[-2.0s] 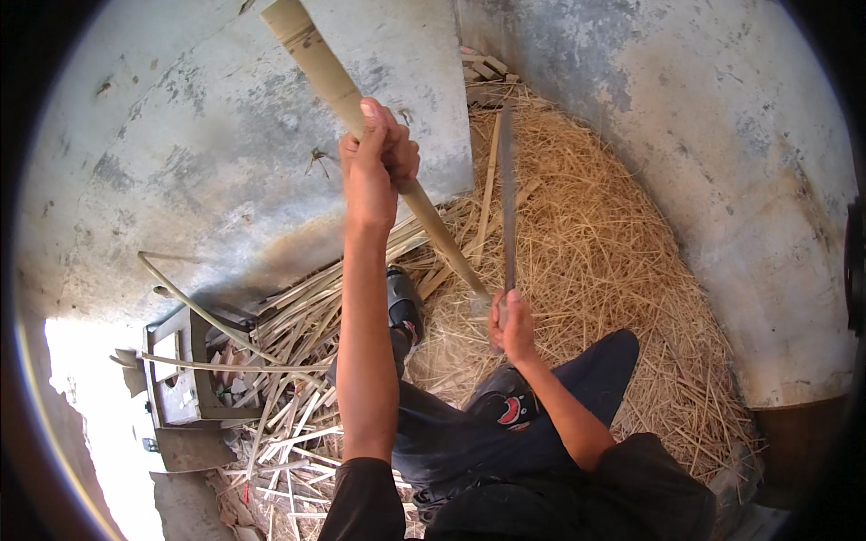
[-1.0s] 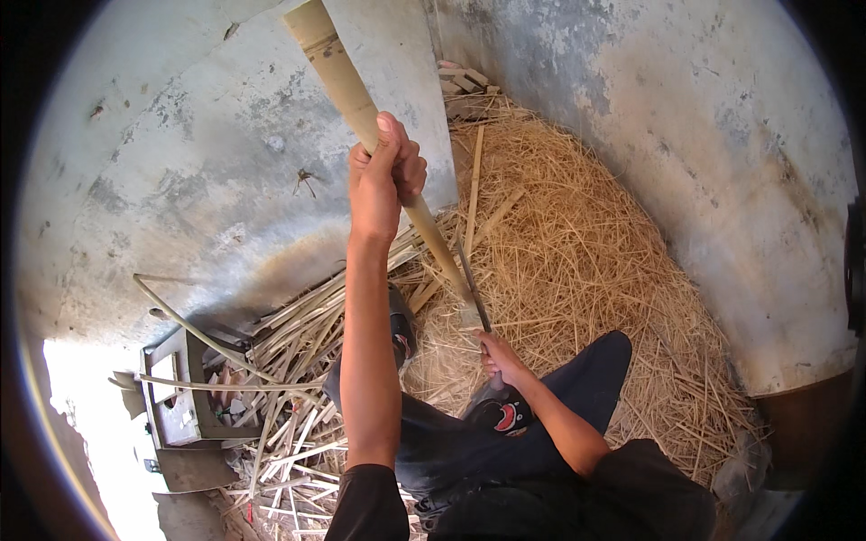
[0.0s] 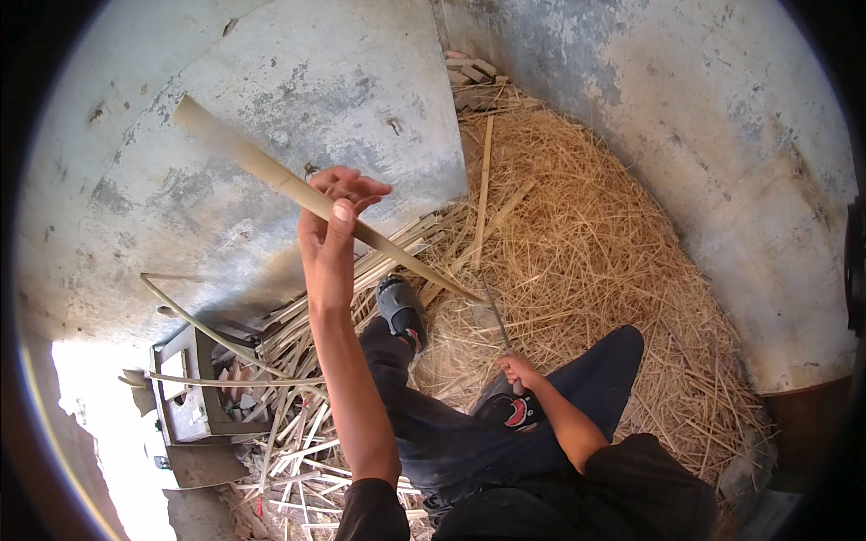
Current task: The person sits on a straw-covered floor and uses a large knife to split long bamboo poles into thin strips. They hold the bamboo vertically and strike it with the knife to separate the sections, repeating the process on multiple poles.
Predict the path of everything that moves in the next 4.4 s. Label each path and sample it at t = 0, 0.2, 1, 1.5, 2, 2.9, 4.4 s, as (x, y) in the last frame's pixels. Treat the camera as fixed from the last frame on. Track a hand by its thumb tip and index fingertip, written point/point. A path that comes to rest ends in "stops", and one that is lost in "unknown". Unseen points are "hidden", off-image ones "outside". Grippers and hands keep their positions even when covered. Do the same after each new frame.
long split bamboo strip: (352, 226) (343, 227) (437, 440) (436, 443) (421, 427) (386, 386) (637, 317)
large machete knife: (502, 331) (503, 332) (497, 336) (501, 332) (500, 321) (597, 236) (529, 336)
left hand: (338, 196)/(353, 180) (341, 236)/(318, 207) (435, 427)/(423, 405) (458, 459)/(433, 415) (435, 457)/(419, 418) (355, 511)/(345, 475) outside/(604, 464)
right hand: (498, 360)/(508, 366) (500, 362)/(510, 367) (493, 364)/(496, 371) (504, 360)/(512, 364) (514, 349)/(521, 342) (593, 267)/(602, 279) (570, 390)/(579, 388)

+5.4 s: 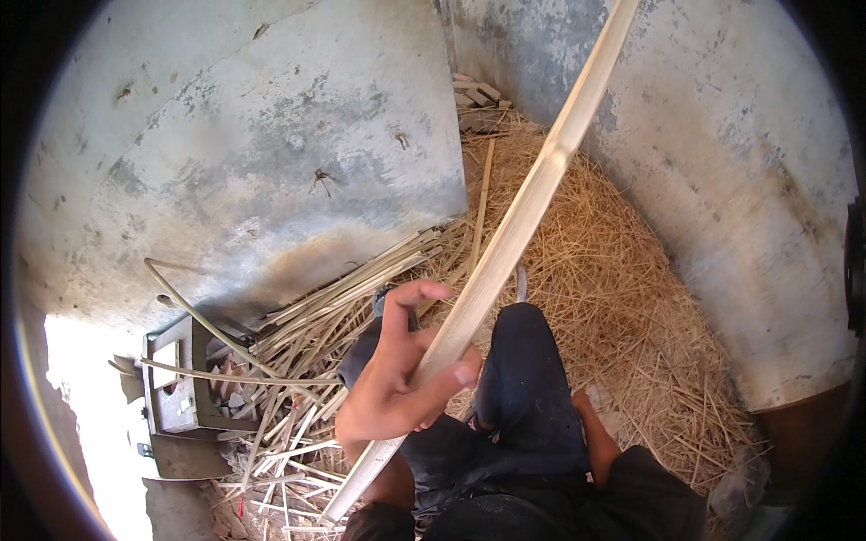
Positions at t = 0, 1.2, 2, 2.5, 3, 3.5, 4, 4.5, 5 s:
long split bamboo strip: (507, 243) (512, 296) (503, 276) (506, 297) (504, 298) (497, 315) (502, 298) (502, 304) (492, 318)
blue utility knife: hidden (567, 269) (564, 312) (516, 360) (515, 355) (606, 264) (524, 361) (511, 357) (538, 311)
left hand: (470, 368)/(449, 289) (507, 440)/(513, 442) (459, 363)/(474, 387) (486, 374)/(472, 375) (482, 373)/(469, 376) (473, 394)/(464, 402) (486, 375)/(471, 381) (485, 376)/(467, 380) (470, 394)/(458, 403)
right hand: (558, 395)/(572, 395) (529, 269)/(554, 270) (562, 319)/(549, 313) (508, 374)/(512, 344) (507, 369)/(511, 334) (595, 259)/(597, 253) (512, 372)/(513, 342) (503, 366)/(507, 339) (527, 317)/(533, 297)

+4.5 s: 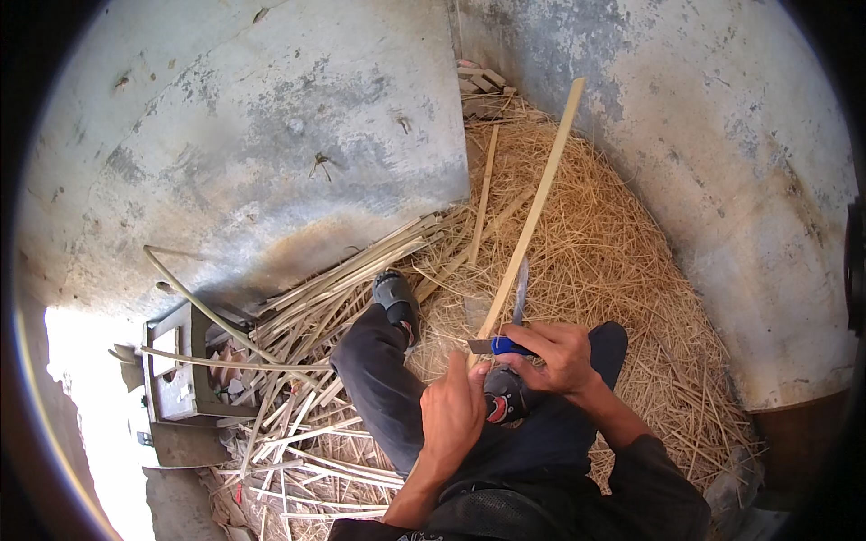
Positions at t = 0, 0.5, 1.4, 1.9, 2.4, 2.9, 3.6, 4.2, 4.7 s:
long split bamboo strip: (503, 291) (494, 305) (499, 318) (467, 320) (487, 287) (498, 284) (491, 314) (493, 329) (519, 315)
blue utility knife: (511, 346) (541, 300) (573, 230) (593, 258) (573, 270) (505, 352) (536, 296) (604, 182) (559, 277)
left hand: (484, 364)/(466, 368) (469, 382)/(457, 391) (459, 408)/(448, 416) (429, 387)/(456, 415) (442, 363)/(472, 383) (468, 370)/(464, 372) (470, 378)/(457, 382) (450, 413)/(442, 419) (486, 380)/(485, 387)
right hand: (503, 355)/(508, 328) (529, 306)/(536, 285) (563, 227)/(568, 215) (586, 255)/(596, 254) (565, 278)/(566, 271) (495, 366)/(502, 338) (517, 312)/(530, 293) (590, 177)/(590, 184) (558, 251)/(536, 252)

